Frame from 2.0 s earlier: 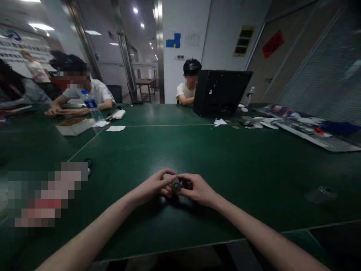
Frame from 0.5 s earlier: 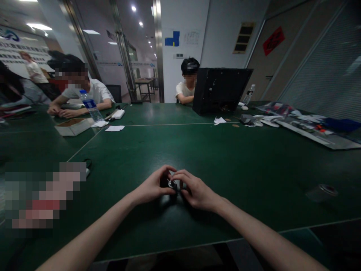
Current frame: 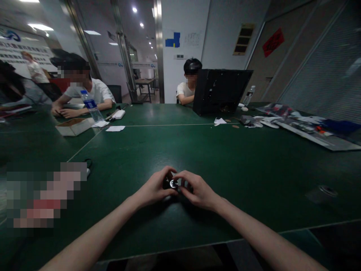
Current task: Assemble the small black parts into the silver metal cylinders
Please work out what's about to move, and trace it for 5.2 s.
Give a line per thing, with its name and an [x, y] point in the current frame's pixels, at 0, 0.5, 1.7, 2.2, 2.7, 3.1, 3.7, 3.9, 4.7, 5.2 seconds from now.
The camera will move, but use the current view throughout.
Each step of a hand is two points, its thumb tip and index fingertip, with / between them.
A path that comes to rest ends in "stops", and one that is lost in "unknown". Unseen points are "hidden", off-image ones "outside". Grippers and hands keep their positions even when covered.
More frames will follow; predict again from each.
short silver metal cylinder: [174, 185] [174, 186] [174, 185] [201, 174] [290, 170] [292, 172] [294, 176] stops
small black part: hidden hidden hidden [184, 188] [184, 188] [184, 188] [184, 187] [184, 186] [177, 184] [178, 182]
left hand: [178, 193]/[178, 175] [179, 194]/[179, 177] [177, 198]/[179, 175] [175, 204]/[176, 171] [176, 205]/[177, 172] [176, 206]/[177, 172] [176, 204]/[178, 174] stops
right hand: [182, 189]/[174, 181] [178, 184]/[176, 182] [179, 192]/[174, 177] [205, 180]/[201, 171] [292, 165]/[295, 168] [293, 176]/[296, 174] [187, 192]/[181, 184] [185, 190]/[183, 188] [179, 185]/[176, 186] [181, 181]/[178, 185]

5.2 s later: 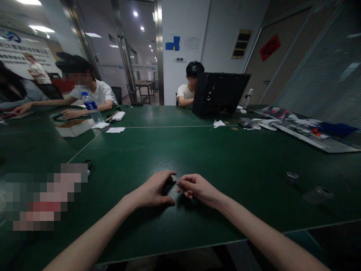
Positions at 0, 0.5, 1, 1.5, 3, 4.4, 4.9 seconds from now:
left hand: [175, 204]/[178, 175] [174, 204]/[178, 175] [174, 204]/[178, 175] [175, 204]/[178, 176] [175, 204]/[178, 178] [178, 202]/[180, 183] [178, 202]/[179, 184]
right hand: [180, 183]/[178, 186] [181, 189]/[178, 185] [179, 191]/[176, 187] [180, 191]/[176, 187] [181, 188]/[179, 185] [295, 173]/[293, 171] [305, 179]/[310, 178]

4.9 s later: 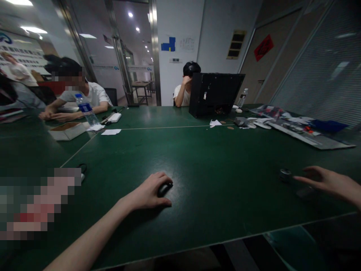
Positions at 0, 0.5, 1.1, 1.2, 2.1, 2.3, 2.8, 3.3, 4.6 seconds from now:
tall silver metal cylinder: [307, 190] [242, 190] [175, 189] [174, 190] [172, 191] [171, 191] [171, 187] stops

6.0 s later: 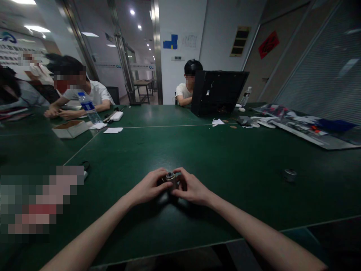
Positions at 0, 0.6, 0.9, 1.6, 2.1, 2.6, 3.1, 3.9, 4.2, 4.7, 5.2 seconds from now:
left hand: [172, 183]/[171, 184] [170, 178]/[172, 183] [169, 177]/[171, 181] [173, 189]/[174, 182] [169, 177]/[173, 181] [170, 178]/[174, 179] [171, 184]/[177, 179] [173, 189]/[178, 180] [171, 189]/[177, 181] [175, 188]/[177, 183] [172, 189]/[178, 177]
right hand: [173, 195]/[172, 176] [172, 186]/[172, 173] [174, 181]/[172, 172] [172, 194]/[171, 175] [172, 194]/[171, 174] [172, 195]/[173, 173] [172, 200]/[171, 171] [174, 195]/[171, 173] [174, 197]/[172, 173] [175, 197]/[171, 176] [176, 198]/[170, 176]

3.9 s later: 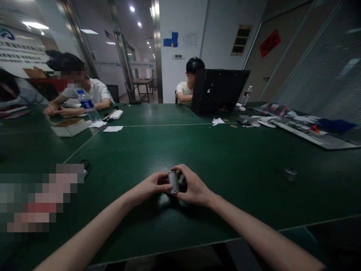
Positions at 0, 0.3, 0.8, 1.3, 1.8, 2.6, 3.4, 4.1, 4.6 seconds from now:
left hand: [174, 188]/[179, 180] [171, 188]/[178, 180] [176, 188]/[178, 182] [172, 188]/[178, 176] [175, 185]/[176, 180] [171, 175]/[172, 181] [173, 188]/[173, 177] [177, 195]/[175, 183] [178, 197]/[176, 185]
right hand: [174, 194]/[172, 172] [174, 196]/[172, 172] [176, 196]/[172, 175] [177, 197]/[171, 175] [178, 195]/[172, 174] [174, 189]/[170, 175] [179, 195]/[170, 173] [176, 184]/[173, 182] [175, 183]/[174, 184]

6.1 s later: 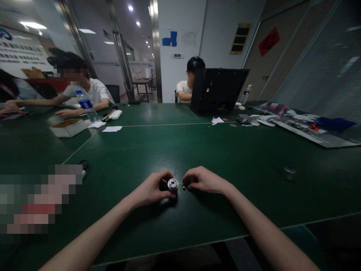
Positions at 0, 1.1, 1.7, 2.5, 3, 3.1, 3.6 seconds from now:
tall silver metal cylinder: [173, 187] [172, 186] [279, 175] [305, 186] [325, 194] stops
small black part: [184, 187] [184, 187] [184, 187] [184, 187] [182, 187] [182, 186] [176, 191]
right hand: [189, 188]/[183, 185] [173, 196]/[171, 183] [272, 181]/[280, 175] [283, 182]/[297, 168] [185, 194]/[180, 185] [183, 192]/[180, 188] [178, 193]/[175, 191]

